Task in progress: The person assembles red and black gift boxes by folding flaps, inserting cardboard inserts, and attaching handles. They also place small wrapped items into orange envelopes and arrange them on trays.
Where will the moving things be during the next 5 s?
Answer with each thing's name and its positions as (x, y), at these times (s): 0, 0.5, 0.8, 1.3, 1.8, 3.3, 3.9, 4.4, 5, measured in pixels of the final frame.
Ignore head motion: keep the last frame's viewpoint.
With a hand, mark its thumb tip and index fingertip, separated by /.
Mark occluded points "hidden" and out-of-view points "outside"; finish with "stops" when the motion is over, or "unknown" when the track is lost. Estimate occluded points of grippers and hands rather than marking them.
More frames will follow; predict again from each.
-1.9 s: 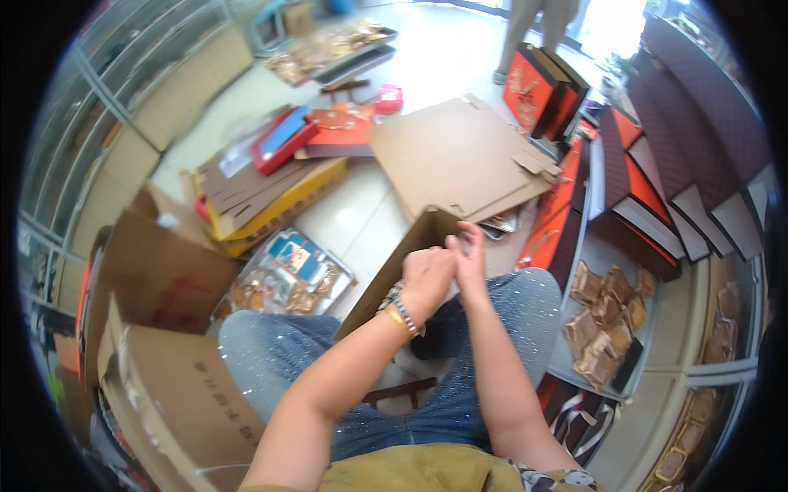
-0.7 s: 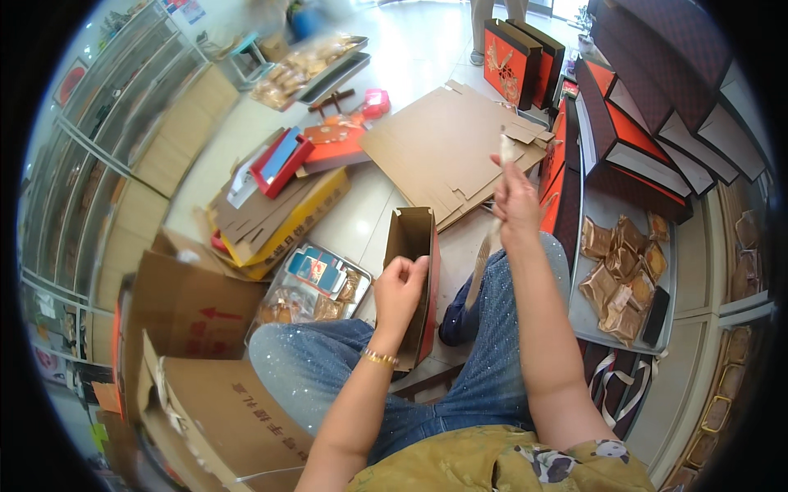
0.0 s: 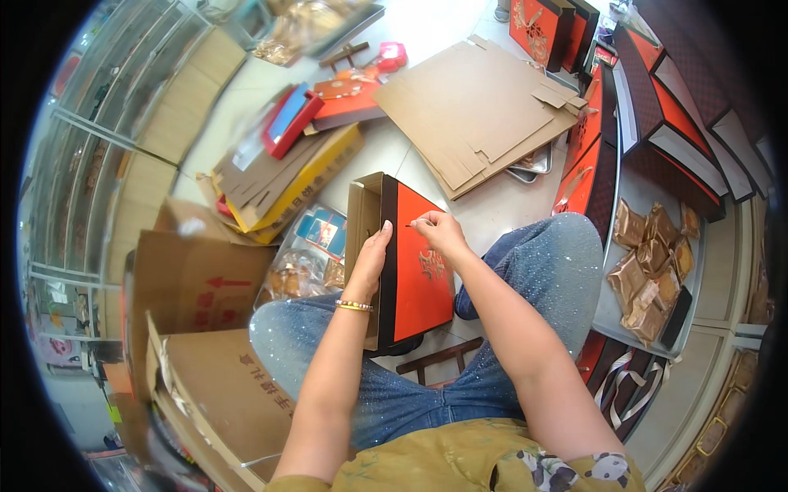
red and black gift bag: (404, 262) (402, 262) (402, 261) (405, 261) (411, 254) (389, 241) (385, 235) stops
beige ribbon handle: (421, 224) (418, 228) (417, 228) (418, 233) (426, 235) (422, 184) (417, 217) stops
left hand: (389, 221)/(398, 227) (387, 223)/(403, 228) (377, 218)/(402, 226) (393, 229)/(388, 230) (405, 229)/(408, 229) (388, 273)/(389, 272) (379, 254)/(382, 272) (377, 249)/(386, 270) (389, 266)/(396, 265)
right hand: (414, 221)/(413, 229) (411, 225)/(412, 232) (409, 226)/(412, 230) (408, 229)/(414, 237) (414, 224)/(419, 237) (504, 149)/(491, 153) (405, 256)/(405, 258) (400, 263)/(400, 263) (399, 263)/(403, 263)

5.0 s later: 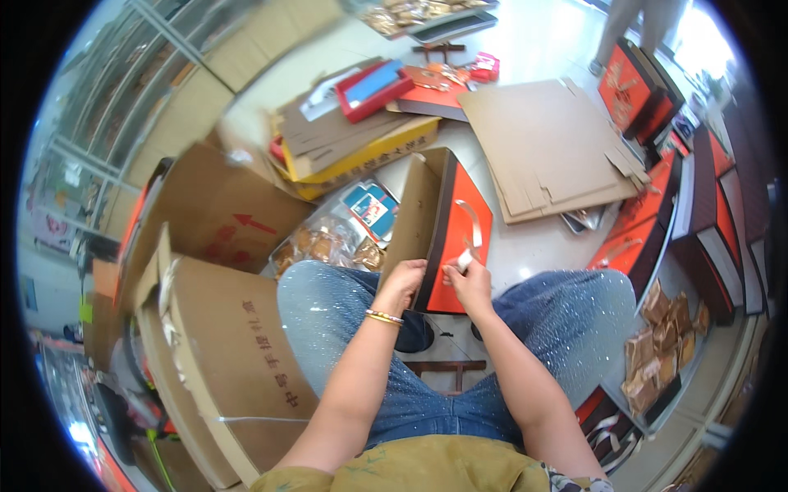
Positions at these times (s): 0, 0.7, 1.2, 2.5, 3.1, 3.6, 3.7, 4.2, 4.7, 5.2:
red and black gift bag: (437, 231) (444, 228) (471, 224) (729, 226) (738, 351) (745, 352) stops
beige ribbon handle: (474, 224) (472, 230) (502, 236) (680, 367) (723, 421) hidden hidden hidden hidden hidden
flat brown cardboard sheet: hidden hidden hidden hidden hidden hidden hidden (555, 215) (555, 215) (554, 198)
left hand: (435, 265)/(441, 266) (434, 256)/(435, 264) (467, 298)/(464, 294) (489, 185)/(492, 189) (486, 199)/(486, 202) (523, 224)/(521, 222) (534, 231)/(530, 227) (513, 251)/(512, 247) (513, 223)/(509, 223) (525, 219)/(522, 221)
right hand: (446, 266)/(449, 266) (452, 267)/(457, 275) (472, 277)/(483, 278) unknown

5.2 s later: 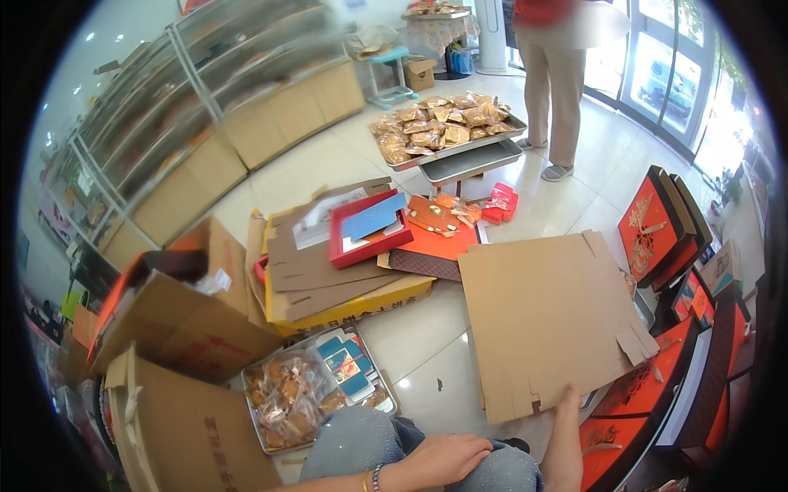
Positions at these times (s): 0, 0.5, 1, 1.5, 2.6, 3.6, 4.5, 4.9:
brown and black foldable cardboard box: (550, 320) (550, 295) (566, 339) outside (559, 366) (319, 467) hidden hidden
flat brown cardboard sheet: (548, 393) (556, 390) (565, 387) (521, 467) (568, 310) stops
left hand: (482, 458)/(482, 453) (487, 450)/(486, 447) outside (452, 404)/(465, 407) unknown
right hand: (567, 380)/(566, 378) (601, 323)/(603, 315) (667, 290)/(661, 282) (629, 334)/(633, 335) (680, 267)/(668, 265) outside (602, 466)/(587, 452) outside/(573, 473)

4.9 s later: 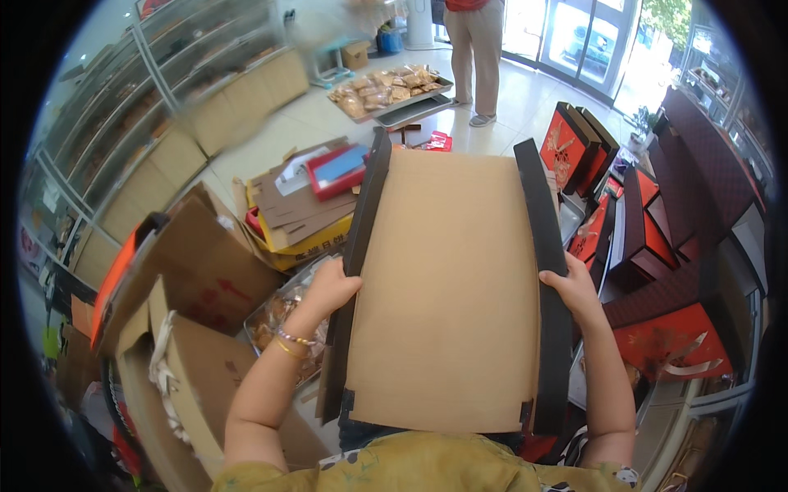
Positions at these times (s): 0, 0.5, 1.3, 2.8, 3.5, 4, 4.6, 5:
brown and black foldable cardboard box: (449, 289) (457, 273) (471, 277) (460, 268) (477, 298) (471, 287) (465, 272) (467, 279)
left hand: (357, 286)/(356, 269) (375, 258)/(372, 233) (362, 269)/(364, 243) (373, 245)/(372, 226) (357, 374)/(392, 357) (413, 342)/(428, 326) (444, 338)/(458, 316) (466, 332)/(461, 328)
right hand: (545, 273)/(541, 256) (534, 254)/(527, 248) (572, 255)/(575, 262) (515, 259)/(518, 248) (524, 362)/(510, 350) (542, 349)/(547, 328) (522, 340)/(523, 334) (577, 320)/(582, 311)

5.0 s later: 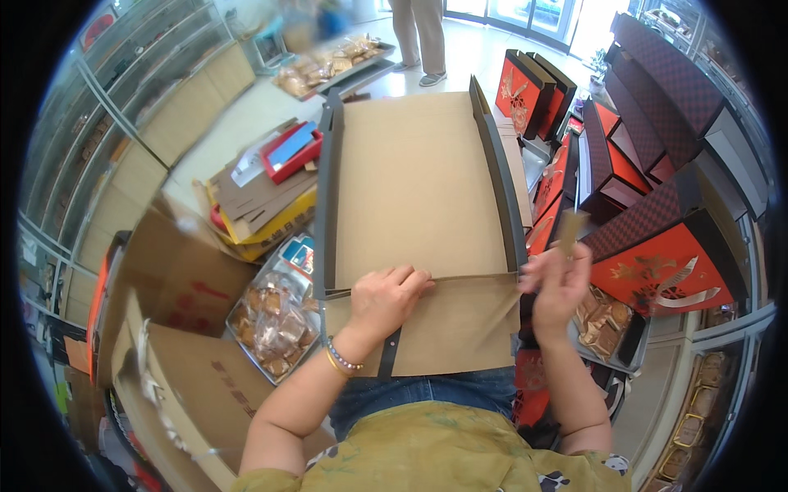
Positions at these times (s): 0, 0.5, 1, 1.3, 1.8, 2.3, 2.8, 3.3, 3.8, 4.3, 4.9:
brown and black foldable cardboard box: (419, 228) (414, 227) (407, 226) (407, 226) (406, 229) (401, 209) (402, 188) (401, 186) (404, 184) (421, 204) (394, 243)
left hand: (428, 284)/(422, 281) (405, 288)/(408, 278) (392, 287)/(390, 270) (392, 305)/(398, 290) (356, 380)/(384, 310) (341, 328)/(365, 307) (362, 264)/(352, 217) (357, 302)/(349, 283) (342, 279)/(343, 267) (325, 286)/(323, 277) (272, 247)/(250, 234)
right hand: (546, 256)/(551, 246) (487, 291)/(483, 275) (473, 277)/(468, 268) (476, 289)/(470, 279) (468, 353)/(464, 293) (512, 319)/(480, 287) (489, 253)/(502, 216) (487, 288)/(486, 269) (495, 282)/(485, 268) (285, 279)/(313, 279) (502, 196)/(493, 179)

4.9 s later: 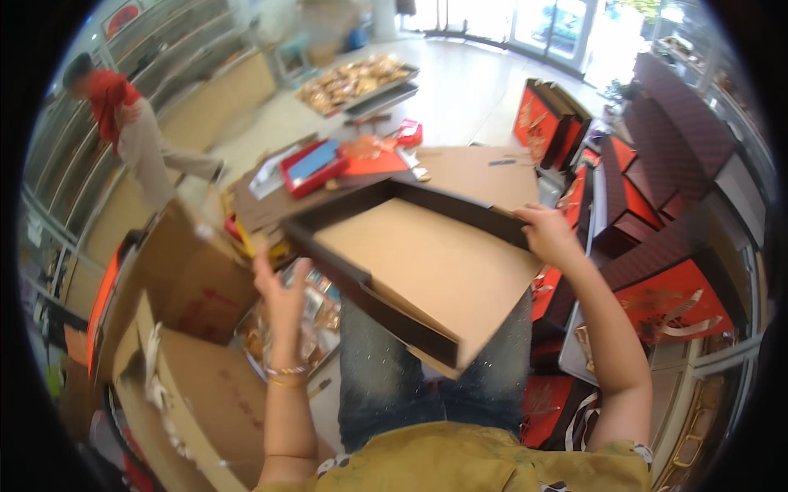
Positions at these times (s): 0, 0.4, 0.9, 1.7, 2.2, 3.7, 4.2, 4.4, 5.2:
brown and black foldable cardboard box: (419, 268) (430, 240) (426, 265) (414, 250) (427, 255) (426, 264) (427, 260) (428, 256) (420, 225)
left hand: (298, 265)/(274, 249) (339, 312)/(360, 270) (361, 342)/(364, 330) (368, 328)/(376, 304) (372, 315)/(380, 302) (338, 359)/(351, 350) (356, 357)/(371, 321) (364, 359)/(366, 316) (357, 282)/(331, 261)
right hand: (525, 228)/(517, 211) (538, 270)/(526, 240) (550, 352)/(543, 323) (531, 256)/(504, 252) (491, 299)/(492, 288) (547, 331)/(539, 324) (534, 317)/(507, 298) (540, 329)/(509, 295) (504, 271)/(538, 222)

